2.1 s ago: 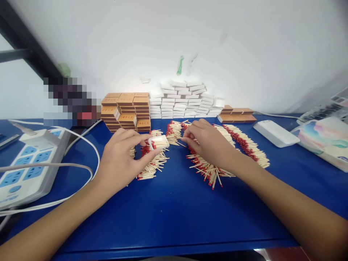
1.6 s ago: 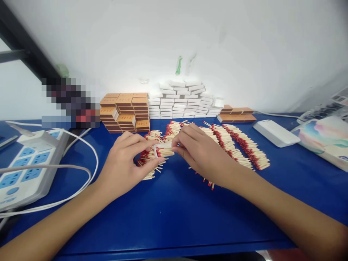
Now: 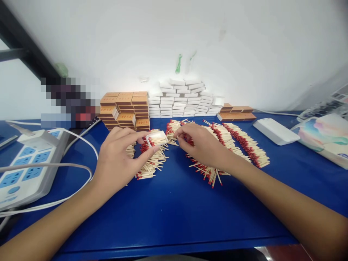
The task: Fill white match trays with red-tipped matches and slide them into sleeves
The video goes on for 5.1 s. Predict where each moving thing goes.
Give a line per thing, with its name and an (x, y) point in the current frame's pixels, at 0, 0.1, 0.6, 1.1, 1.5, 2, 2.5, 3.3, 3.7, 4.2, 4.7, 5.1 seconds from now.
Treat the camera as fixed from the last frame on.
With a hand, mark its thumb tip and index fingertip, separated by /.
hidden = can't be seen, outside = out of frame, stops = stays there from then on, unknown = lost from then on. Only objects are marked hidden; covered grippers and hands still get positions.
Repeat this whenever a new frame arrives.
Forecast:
white match tray: (157, 138) (157, 139) (157, 138) (158, 138) (157, 139) (158, 141) (164, 151) (165, 152) (157, 139) stops
left hand: (157, 147)/(153, 136) (158, 147)/(153, 135) (157, 146)/(153, 136) (158, 148)/(152, 137) (158, 148)/(153, 136) (159, 149)/(153, 137) (163, 158)/(160, 145) (165, 160)/(162, 146) (158, 147)/(152, 139) stops
right hand: (180, 139)/(176, 141) (180, 138)/(178, 141) (177, 146)/(176, 149) (177, 142)/(179, 147) (176, 143)/(178, 148) (179, 143)/(183, 146) (171, 145)/(173, 147) (173, 150)/(173, 154) (176, 140)/(176, 144) (179, 144)/(181, 148) (180, 144)/(181, 147) (180, 141)/(182, 146)

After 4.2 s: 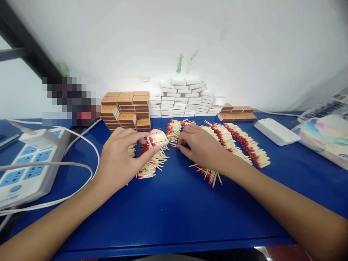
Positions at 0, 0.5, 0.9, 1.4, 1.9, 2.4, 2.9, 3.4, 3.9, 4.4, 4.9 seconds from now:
white match tray: (158, 139) (159, 140) (158, 140) (165, 149) (166, 150) (164, 146) (158, 139) (158, 140) (158, 140) (159, 141) (166, 150)
left hand: (159, 147)/(153, 138) (159, 148)/(154, 139) (159, 148)/(153, 139) (164, 156)/(160, 143) (164, 158)/(161, 144) (164, 154)/(159, 141) (159, 147)/(153, 138) (158, 147)/(154, 138) (159, 147)/(154, 138) (159, 149)/(154, 138) (164, 158)/(160, 145)
right hand: (180, 144)/(182, 147) (180, 144)/(182, 147) (180, 141)/(183, 146) (175, 143)/(176, 147) (175, 146)/(176, 150) (177, 140)/(177, 142) (177, 144)/(180, 145) (174, 139)/(176, 142) (173, 141)/(173, 143) (179, 139)/(179, 142) (168, 144)/(169, 146)

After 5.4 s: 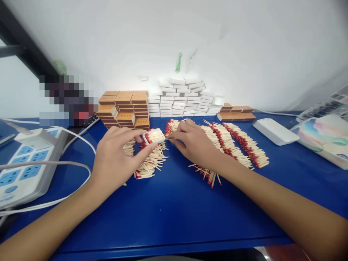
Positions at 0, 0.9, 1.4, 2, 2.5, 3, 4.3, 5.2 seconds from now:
white match tray: (154, 136) (155, 138) (156, 139) (156, 139) (157, 141) (174, 164) (164, 150) (169, 154)
left hand: (153, 144)/(149, 135) (154, 146)/(150, 137) (156, 146)/(151, 137) (156, 147)/(151, 137) (158, 148)/(153, 139) (169, 172)/(171, 156) (163, 159)/(161, 143) (167, 165)/(168, 147)
right hand: (173, 138)/(168, 139) (179, 142)/(183, 144) (184, 139)/(182, 140) (179, 141)/(180, 145) (180, 130)/(180, 134) (172, 136)/(173, 140) (178, 142)/(179, 145) (174, 146)/(175, 148)

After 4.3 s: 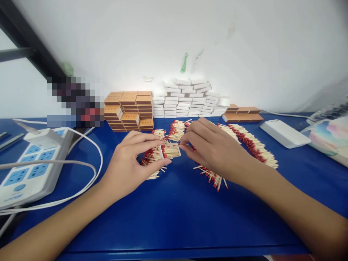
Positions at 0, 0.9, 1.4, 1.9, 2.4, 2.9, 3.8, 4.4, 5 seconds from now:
white match tray: (170, 151) (175, 155) (175, 158) (175, 157) (182, 169) (184, 174) (182, 172) (182, 171) (181, 169)
left hand: (169, 161)/(167, 144) (173, 166)/(174, 148) (175, 168)/(175, 150) (175, 168)/(175, 150) (179, 180)/(181, 161) (180, 186)/(183, 167) (179, 183)/(181, 164) stops
right hand: (185, 143)/(185, 146) (180, 147)/(181, 149) (176, 159)/(176, 161) (177, 160)/(176, 161) (174, 146)/(176, 150) (180, 141)/(181, 145) (186, 145)/(184, 149) (183, 144)/(186, 150) (180, 145)/(182, 147)

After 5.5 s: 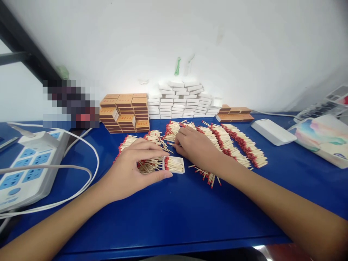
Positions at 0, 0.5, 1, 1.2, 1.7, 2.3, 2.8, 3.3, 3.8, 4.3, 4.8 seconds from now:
white match tray: (173, 165) (168, 155) (168, 155) (168, 156) (173, 163) (172, 164) (173, 164) (164, 150) (165, 153) (155, 138) (156, 139)
left hand: (171, 175)/(172, 158) (168, 165)/(165, 149) (168, 164)/(164, 148) (168, 165)/(165, 149) (171, 173)/(171, 157) (170, 174)/(170, 157) (171, 173)/(171, 156) (164, 159)/(159, 146) (167, 161)/(163, 147) (157, 145)/(149, 136) (159, 147)/(150, 136)
right hand: (178, 143)/(178, 147) (179, 149)/(181, 151) (179, 141)/(180, 144) (174, 146)/(176, 147) (176, 134)/(173, 140) (176, 142)/(176, 144) (173, 144)/(176, 146) (177, 144)/(180, 148) (169, 154)/(173, 156) (172, 147)/(177, 149) (175, 148)/(177, 152)

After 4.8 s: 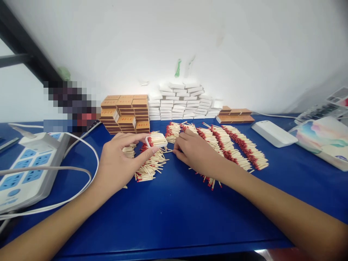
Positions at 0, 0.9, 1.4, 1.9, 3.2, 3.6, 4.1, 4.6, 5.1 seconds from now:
white match tray: (157, 141) (158, 142) (161, 147) (169, 157) (158, 140) stops
left hand: (159, 148)/(151, 137) (160, 150)/(153, 138) (162, 156)/(157, 140) (168, 166)/(166, 149) (159, 148)/(152, 135) stops
right hand: (175, 149)/(178, 153) (169, 153)/(172, 154) (180, 141)/(184, 144) (174, 150)/(178, 154) (170, 149)/(168, 153) (164, 148)/(164, 149) (169, 149)/(166, 150) (173, 150)/(178, 152) (178, 147)/(170, 154)

